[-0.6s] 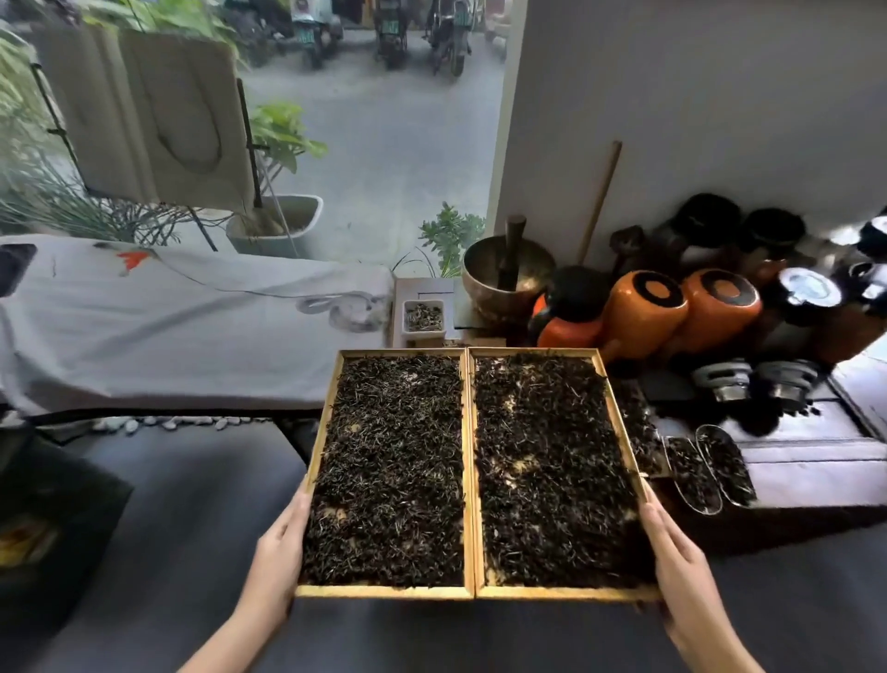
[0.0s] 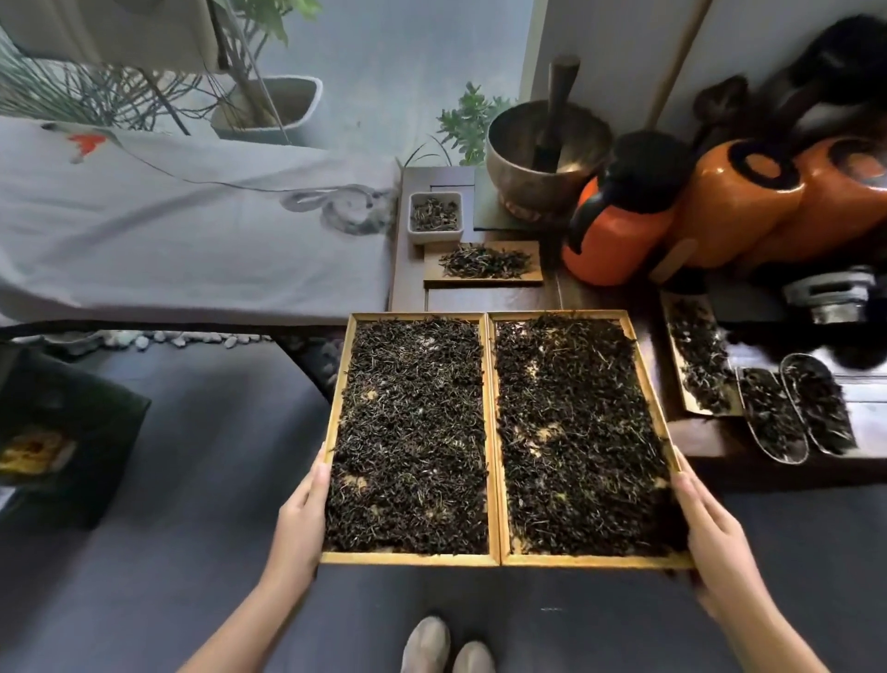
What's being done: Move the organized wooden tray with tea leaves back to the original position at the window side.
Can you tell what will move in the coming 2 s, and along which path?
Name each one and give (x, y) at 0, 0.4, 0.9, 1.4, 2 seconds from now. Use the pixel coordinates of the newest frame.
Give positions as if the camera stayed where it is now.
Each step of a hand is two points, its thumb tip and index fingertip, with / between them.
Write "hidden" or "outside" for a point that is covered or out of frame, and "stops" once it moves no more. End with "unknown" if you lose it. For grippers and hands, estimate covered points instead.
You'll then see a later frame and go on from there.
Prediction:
double wooden tray with tea leaves: (493, 436) (509, 415) (513, 396) stops
left hand: (326, 462)/(340, 449) (345, 452)/(354, 439) (358, 434)/(366, 423) (358, 430)/(368, 422) (345, 419)/(368, 409)
right hand: (675, 474)/(661, 449) (682, 452)/(666, 427) (680, 430)/(663, 412) (693, 430)/(670, 418) (700, 430)/(692, 416)

